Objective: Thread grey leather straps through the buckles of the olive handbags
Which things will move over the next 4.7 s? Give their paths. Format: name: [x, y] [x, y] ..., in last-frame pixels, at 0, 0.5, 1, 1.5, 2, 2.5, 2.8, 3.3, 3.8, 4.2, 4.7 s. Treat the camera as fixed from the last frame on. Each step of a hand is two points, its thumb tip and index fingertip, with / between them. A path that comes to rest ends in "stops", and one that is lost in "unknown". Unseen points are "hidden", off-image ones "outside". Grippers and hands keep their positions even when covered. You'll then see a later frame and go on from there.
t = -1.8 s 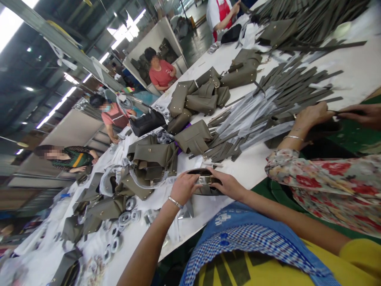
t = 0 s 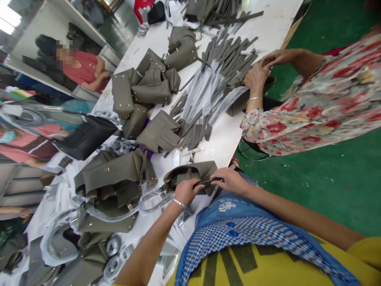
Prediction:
grey strap with plastic wrap: [155, 197] [156, 206] [152, 205] [154, 205] [156, 206] [159, 211] stops
small white hand tool: [190, 151] [190, 151] [190, 151] [190, 151] [190, 151] [190, 151] [195, 152] [206, 153] [220, 155] [222, 165] [217, 174]
left hand: [204, 186]/[200, 187] [205, 187]/[201, 197] [207, 189]/[201, 193] [206, 187]/[201, 190] [206, 185]/[201, 189] [207, 187]/[202, 191] [208, 186]/[199, 191] [208, 184]/[200, 189] stops
right hand: [212, 183]/[210, 181] [213, 190]/[212, 190] [210, 185]/[209, 185] [209, 183]/[209, 182] [207, 183]/[209, 182] [196, 160]/[199, 161] [191, 155]/[189, 153] [199, 160]/[194, 158] [217, 160]/[215, 156] [221, 181]/[217, 173] [213, 182]/[214, 183]

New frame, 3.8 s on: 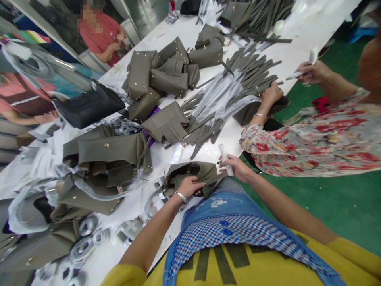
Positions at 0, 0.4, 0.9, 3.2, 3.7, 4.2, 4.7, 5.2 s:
olive handbag: [192, 176] [192, 177] [190, 177] hidden outside hidden hidden hidden
small white hand tool: [226, 159] [229, 169] [220, 176] hidden hidden [203, 158] [204, 157] [218, 147]
olive handbag: [167, 124] [167, 124] [167, 124] [167, 124] [167, 124] [167, 124] [168, 125] [174, 132]
right hand: [222, 163]/[220, 159] [225, 183]/[221, 175] [214, 183]/[214, 184] unknown

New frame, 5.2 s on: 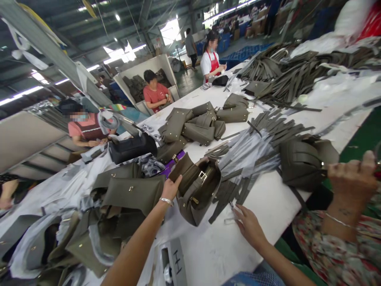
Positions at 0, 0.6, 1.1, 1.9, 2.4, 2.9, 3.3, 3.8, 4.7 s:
olive handbag: [196, 189] [211, 240] [208, 242] [204, 256] [207, 247] stops
grey strap with plastic wrap: hidden hidden hidden hidden [228, 158] [205, 164] [186, 209] [178, 241] [190, 267]
left hand: [182, 176]/[181, 174] [197, 229]/[197, 226] [195, 243]/[195, 233] [182, 252]/[184, 237] unknown
right hand: [237, 219]/[231, 210] [249, 266]/[244, 244] [235, 266]/[228, 252] [238, 192]/[234, 188] [232, 149]/[232, 145] [213, 165]/[213, 165] [210, 202]/[209, 197] [217, 202]/[207, 212] [221, 263]/[218, 256]

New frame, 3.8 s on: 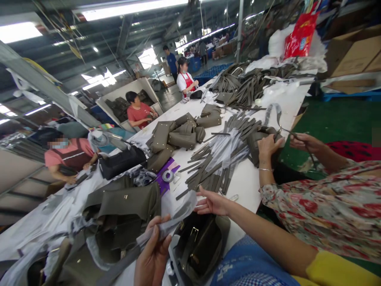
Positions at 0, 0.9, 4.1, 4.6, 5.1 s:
olive handbag: [201, 245] [201, 245] hidden hidden [199, 228]
grey strap with plastic wrap: [173, 220] [184, 236] hidden hidden [220, 230]
left hand: [160, 231]/[156, 218] [173, 240]/[175, 228] unknown
right hand: [201, 186]/[195, 197] [204, 222]/[203, 221] [275, 143]/[263, 141] [277, 139]/[265, 136] [227, 224]/[220, 222]

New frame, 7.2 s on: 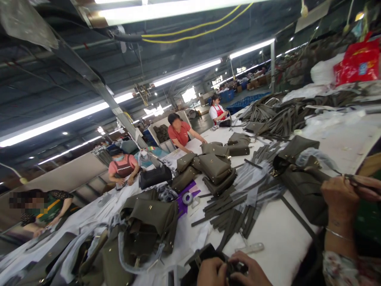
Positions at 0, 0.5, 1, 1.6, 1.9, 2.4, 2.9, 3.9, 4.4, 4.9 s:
olive handbag: [208, 264] [212, 278] [213, 277] [209, 258] [212, 266] [215, 271] [214, 271] [211, 266] [210, 268] [208, 270]
grey strap with plastic wrap: hidden [179, 278] [179, 276] [177, 269] [174, 269] outside outside [176, 282] outside outside
left hand: [223, 258]/[225, 268] [224, 256]/[222, 270] [225, 260]/[222, 265] [228, 272]/[222, 257] [236, 277]/[232, 256] [239, 275]/[238, 261] [237, 276]/[237, 262] [234, 276]/[227, 259] [231, 279]/[229, 273] [230, 280]/[227, 273]
right hand: [233, 271]/[229, 261] [228, 269]/[227, 258] [228, 271]/[226, 259] [231, 271]/[224, 258] [239, 271]/[231, 259] [238, 266]/[234, 258] [238, 270]/[234, 254] [238, 269]/[236, 265] [234, 275]/[232, 276] [235, 277]/[237, 276]

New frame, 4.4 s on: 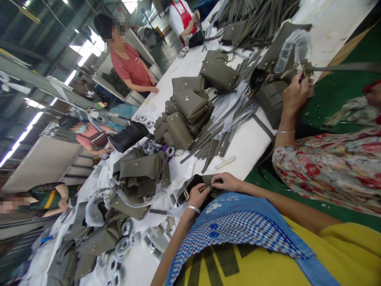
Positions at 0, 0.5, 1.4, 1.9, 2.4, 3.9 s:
small white hand tool: [226, 162] [226, 162] [226, 162] [219, 162] [223, 157] [210, 188]
right hand: [214, 186]/[212, 186] [215, 185]/[216, 184] [213, 187]/[215, 186] [221, 166]/[219, 163] [222, 158]/[220, 156] [214, 189]/[215, 188]

